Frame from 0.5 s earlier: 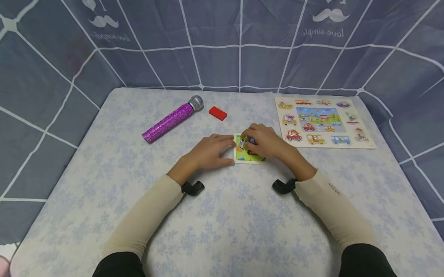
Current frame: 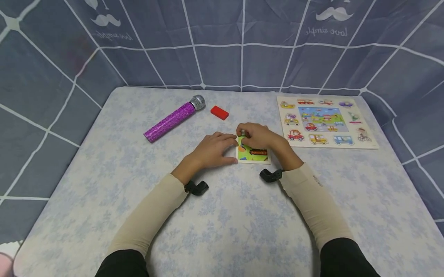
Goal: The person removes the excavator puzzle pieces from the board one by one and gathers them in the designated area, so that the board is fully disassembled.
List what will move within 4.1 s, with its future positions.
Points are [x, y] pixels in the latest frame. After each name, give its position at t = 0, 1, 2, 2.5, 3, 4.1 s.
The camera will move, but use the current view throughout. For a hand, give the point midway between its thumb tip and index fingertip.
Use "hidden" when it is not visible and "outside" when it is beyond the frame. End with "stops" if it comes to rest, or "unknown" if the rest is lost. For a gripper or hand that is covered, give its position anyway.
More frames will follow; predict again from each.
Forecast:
green top-left corner puzzle piece: [242, 139] [241, 139] [242, 138] [245, 138] [263, 142] [293, 159]
right hand: [238, 138] [236, 135] [238, 138] [239, 141] [258, 144] [292, 160]

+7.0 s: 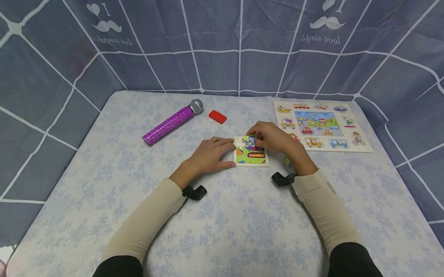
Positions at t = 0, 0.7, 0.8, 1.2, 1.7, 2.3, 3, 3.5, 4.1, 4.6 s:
puzzle piece with excavator arm and cab: [250, 141] [308, 156] [309, 161] stops
right hand: [249, 138] [310, 154] [312, 159] [310, 162] [306, 155] [256, 144] [254, 147] [254, 147] [254, 142] [255, 142]

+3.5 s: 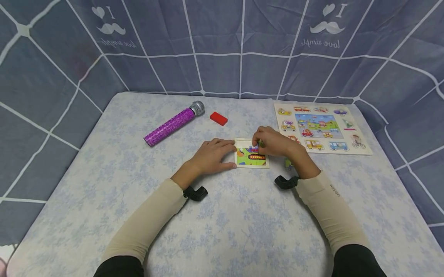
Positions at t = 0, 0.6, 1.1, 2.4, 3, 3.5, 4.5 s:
green and blue top-right corner puzzle piece: [262, 143] [263, 142] [262, 144] [261, 144] [260, 145] [260, 145] [325, 163]
right hand: [254, 149] [255, 144] [256, 144] [256, 145] [256, 147] [256, 146] [326, 164]

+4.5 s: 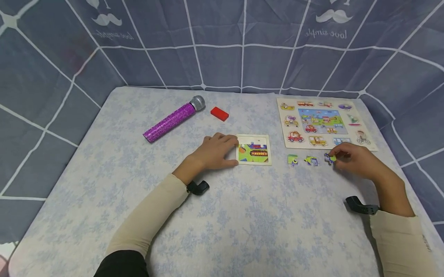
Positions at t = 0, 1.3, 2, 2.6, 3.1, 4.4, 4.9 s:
puzzle piece with orange bucket: [243, 150] [243, 150] [243, 150] [244, 149] [256, 141] [294, 176] [294, 176]
right hand: [330, 160] [271, 147] [246, 150] [246, 148] [260, 139] [297, 177] [268, 152]

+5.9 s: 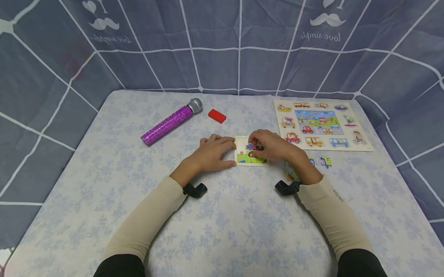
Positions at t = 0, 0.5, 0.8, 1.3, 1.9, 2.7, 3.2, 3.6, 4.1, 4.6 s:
purple and red center puzzle piece: [251, 148] [252, 148] [258, 143] [307, 162] [310, 177] stops
right hand: [248, 149] [248, 149] [256, 142] [306, 164] [310, 181] [305, 170] [256, 149] stops

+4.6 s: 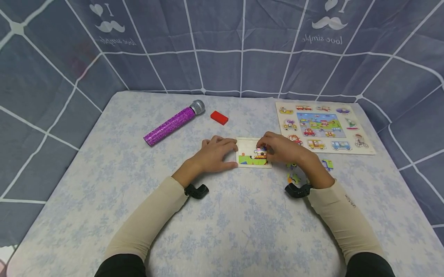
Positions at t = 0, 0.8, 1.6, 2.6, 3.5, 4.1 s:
puzzle piece with excavator rear and track: [262, 152] [321, 161] [330, 179] hidden [331, 179] [331, 179]
right hand: [260, 152] [321, 163] [329, 182] [265, 157] [243, 160] [245, 157]

